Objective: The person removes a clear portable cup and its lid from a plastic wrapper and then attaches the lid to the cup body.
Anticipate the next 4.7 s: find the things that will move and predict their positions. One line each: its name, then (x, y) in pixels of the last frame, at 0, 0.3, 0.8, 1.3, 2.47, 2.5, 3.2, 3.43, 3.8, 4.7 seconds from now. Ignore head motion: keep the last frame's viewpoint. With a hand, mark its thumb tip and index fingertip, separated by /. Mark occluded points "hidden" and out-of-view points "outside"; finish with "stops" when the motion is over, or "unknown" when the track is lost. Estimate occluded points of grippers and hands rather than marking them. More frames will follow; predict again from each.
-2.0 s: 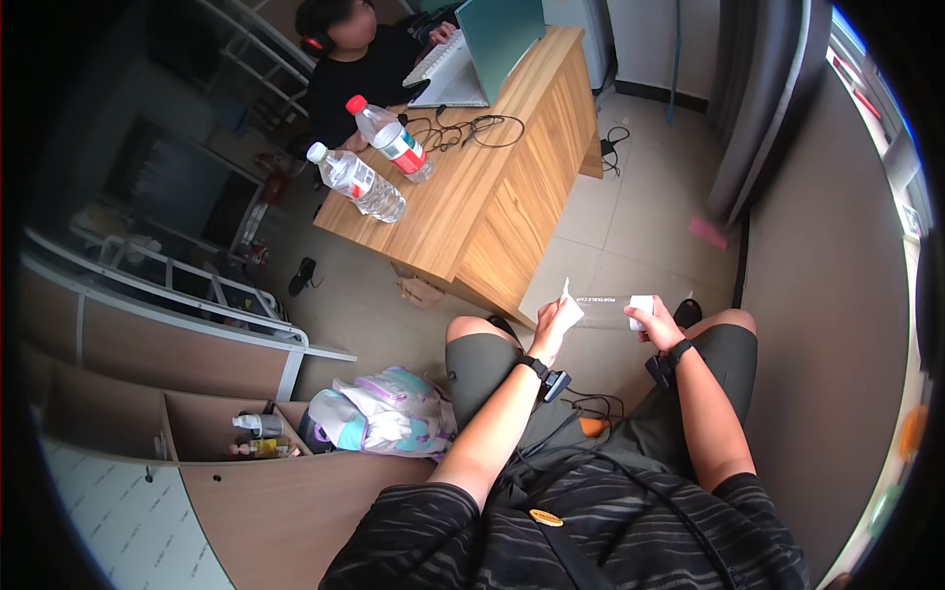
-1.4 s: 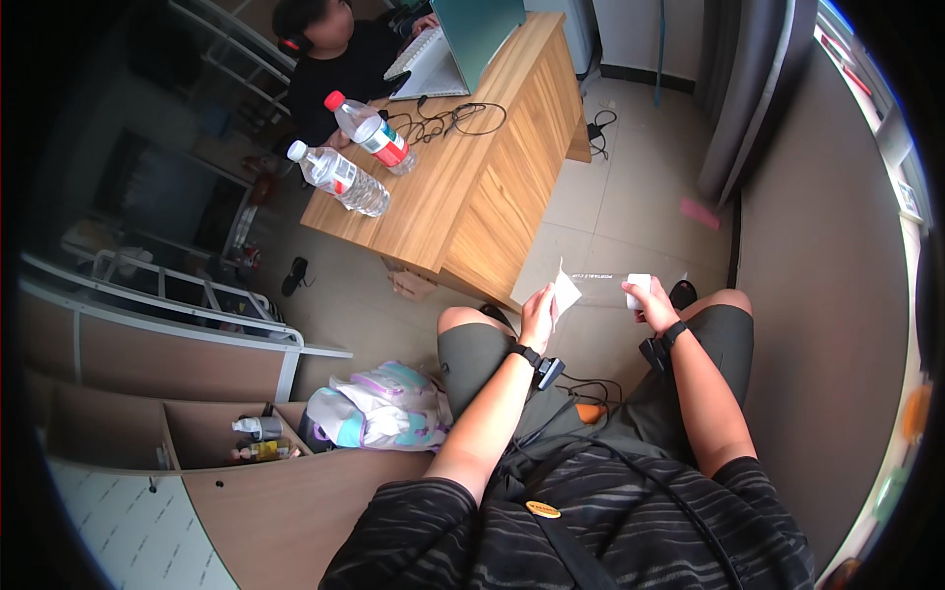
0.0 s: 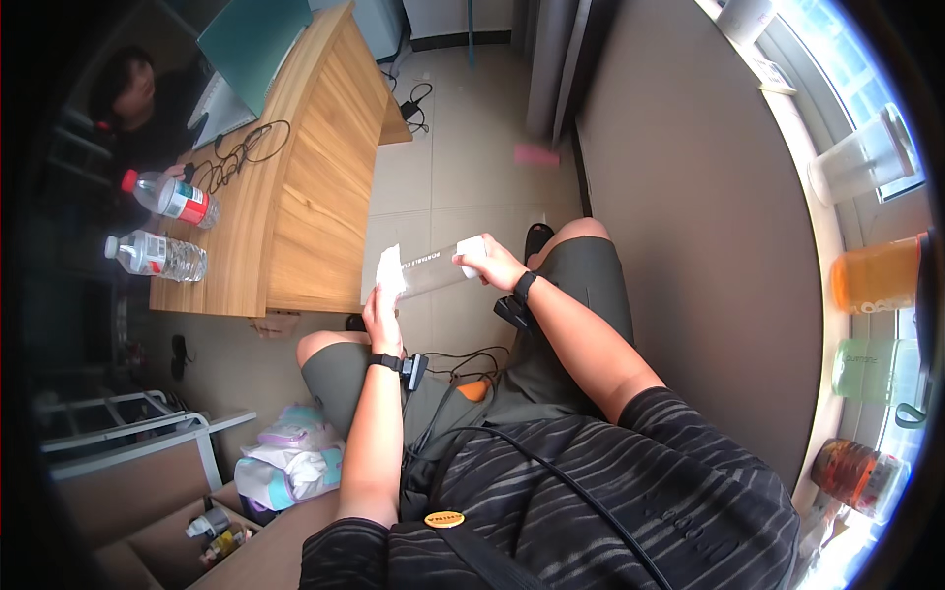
white tissue: (390, 273) (398, 275) (385, 265) (384, 267) (382, 273) (383, 273) (399, 278) (404, 277) (408, 279) (396, 280)
left hand: (378, 287)/(388, 279) (385, 287)/(395, 282) (383, 287)/(389, 281) (376, 284)/(385, 277) (388, 286)/(396, 279) (384, 285)/(393, 279) (387, 285)/(398, 278) (389, 284)/(399, 276) (400, 284)/(405, 278) (404, 288)/(401, 285)
right hand: (454, 257)/(471, 248) (461, 257)/(481, 244) (458, 261)/(465, 267) (453, 260)/(471, 241) stops

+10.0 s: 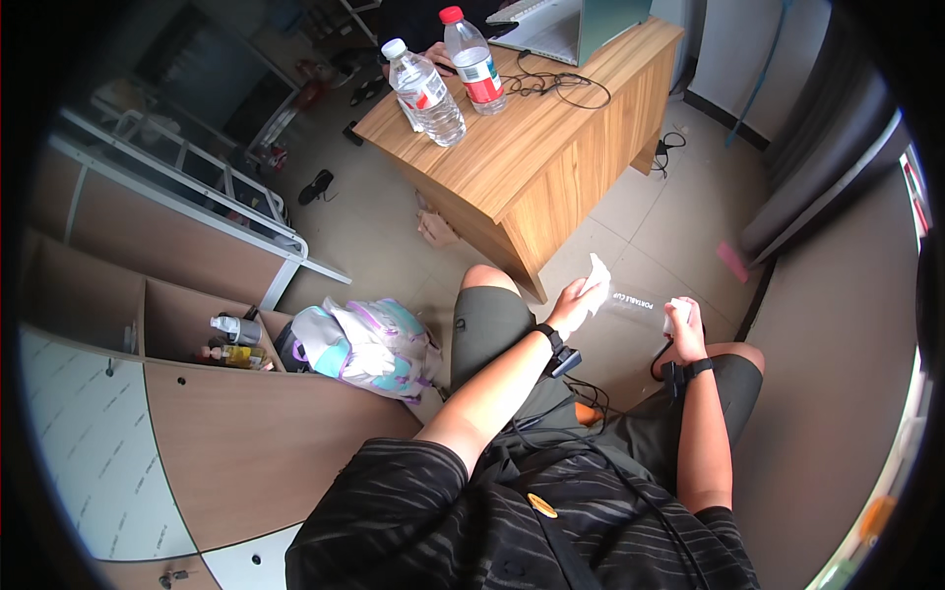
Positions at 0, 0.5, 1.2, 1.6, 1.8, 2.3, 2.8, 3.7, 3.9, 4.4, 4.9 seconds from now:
left hand: (598, 285)/(602, 287) (606, 283)/(610, 288) (607, 284)/(610, 292) (606, 284)/(610, 294) (609, 286)/(612, 295) (609, 287)/(611, 296) (606, 283)/(607, 292) (591, 290)/(597, 292) (586, 288)/(591, 290) (579, 282)/(587, 282) (575, 274)/(584, 274)
right hand: (668, 306)/(674, 300) (679, 305)/(684, 298) (679, 303)/(682, 297) (682, 302)/(684, 300) (684, 303)/(684, 303) (684, 302)/(684, 301) (685, 301)/(683, 299) (673, 301)/(678, 299) (670, 299)/(675, 297) (669, 301)/(674, 300) (686, 297)/(680, 297)

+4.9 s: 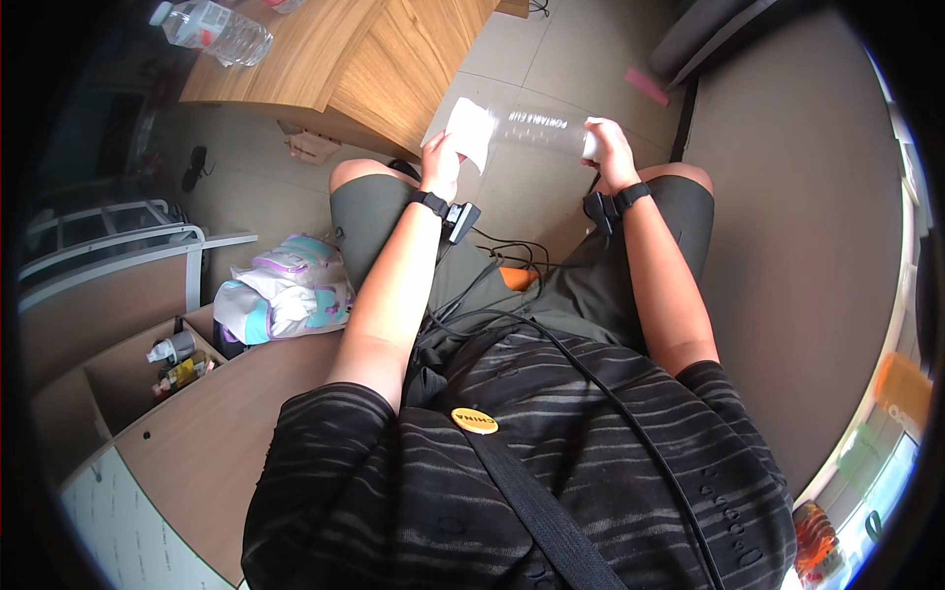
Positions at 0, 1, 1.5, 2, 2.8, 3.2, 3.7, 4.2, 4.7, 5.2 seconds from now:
white tissue: (470, 130) (465, 134) (470, 126) (480, 135) (483, 151) (473, 148) (476, 153) (472, 151) (481, 149) (483, 149)
left hand: (456, 131)/(467, 128) (465, 129)/(471, 122) (472, 134)/(479, 135) (482, 136)/(486, 132) (487, 147)/(493, 152) (471, 147)/(478, 149) (472, 150)/(479, 151) (478, 147)/(483, 149) stops
right hand: (594, 120)/(588, 122) (577, 127)/(569, 134) (581, 124)/(574, 131) (586, 126)/(581, 131) (592, 127)/(592, 125) (585, 126)/(589, 124) (587, 124)/(586, 121) (577, 129)/(581, 126) (597, 119)/(589, 134) (598, 117)/(590, 129)

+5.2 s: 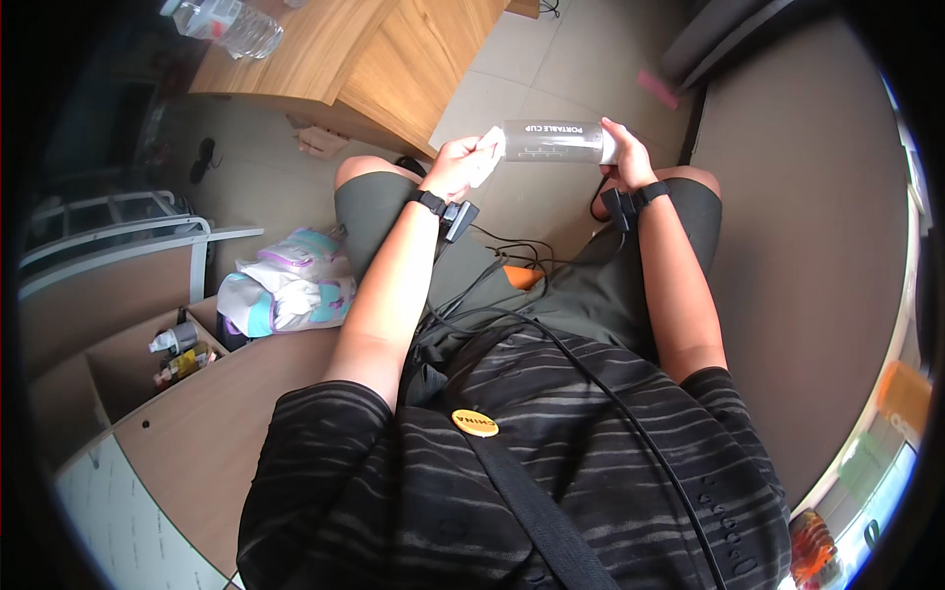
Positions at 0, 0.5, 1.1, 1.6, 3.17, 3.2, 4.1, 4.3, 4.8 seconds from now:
right hand: (605, 118)/(597, 130) (607, 116)/(597, 128) (602, 116)/(594, 128) (596, 117)/(587, 126) (584, 124)/(582, 132) stops

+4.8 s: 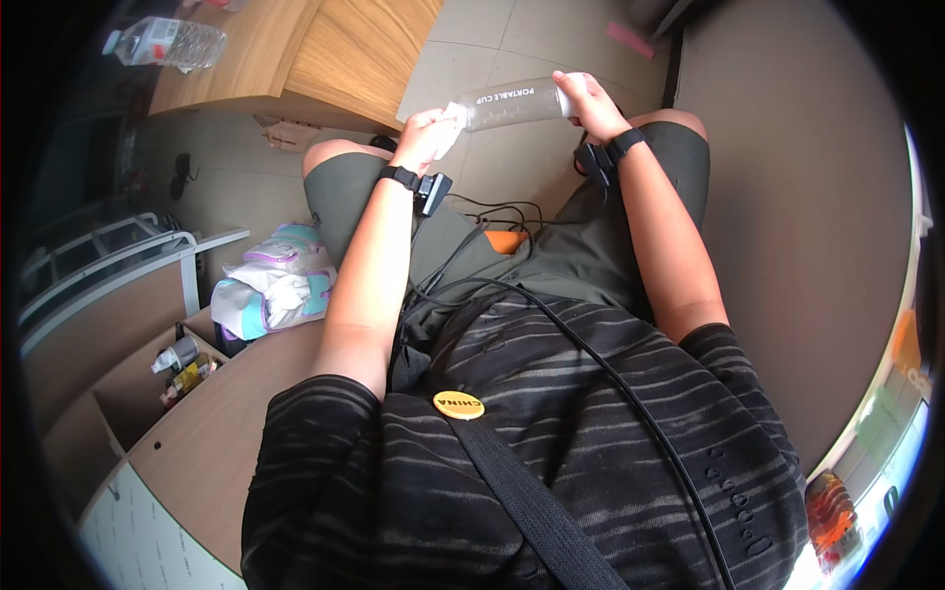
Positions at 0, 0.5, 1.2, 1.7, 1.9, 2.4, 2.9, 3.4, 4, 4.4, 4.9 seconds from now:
clear portable cup with white lid: (517, 102) (517, 102) (515, 102) (505, 120) (506, 117) (520, 91) (510, 103) (521, 96) (517, 104) (522, 101) (507, 98)
white tissue: (452, 122) (448, 121) (446, 121) (457, 108) (455, 108) (459, 109) (441, 104) (458, 117) (456, 113) (462, 118) (443, 102)
left hand: (457, 119)/(461, 118) (452, 116)/(457, 117) (448, 115)/(460, 115) (445, 105)/(452, 104) (445, 105)/(453, 107) (459, 112)/(463, 110) (444, 100)/(448, 98) (455, 110)/(465, 97) (453, 112)/(456, 102) (458, 117)/(464, 108) (445, 103)/(445, 94)
right hand: (553, 74)/(558, 82) (552, 72)/(554, 87) (558, 69)/(558, 85) (547, 77)/(541, 94) (547, 76)/(542, 89) (560, 67)/(560, 81) (557, 72)/(553, 92) (568, 68)/(564, 87) (566, 70)/(560, 81) (572, 69)/(566, 80) (550, 73)/(551, 93)

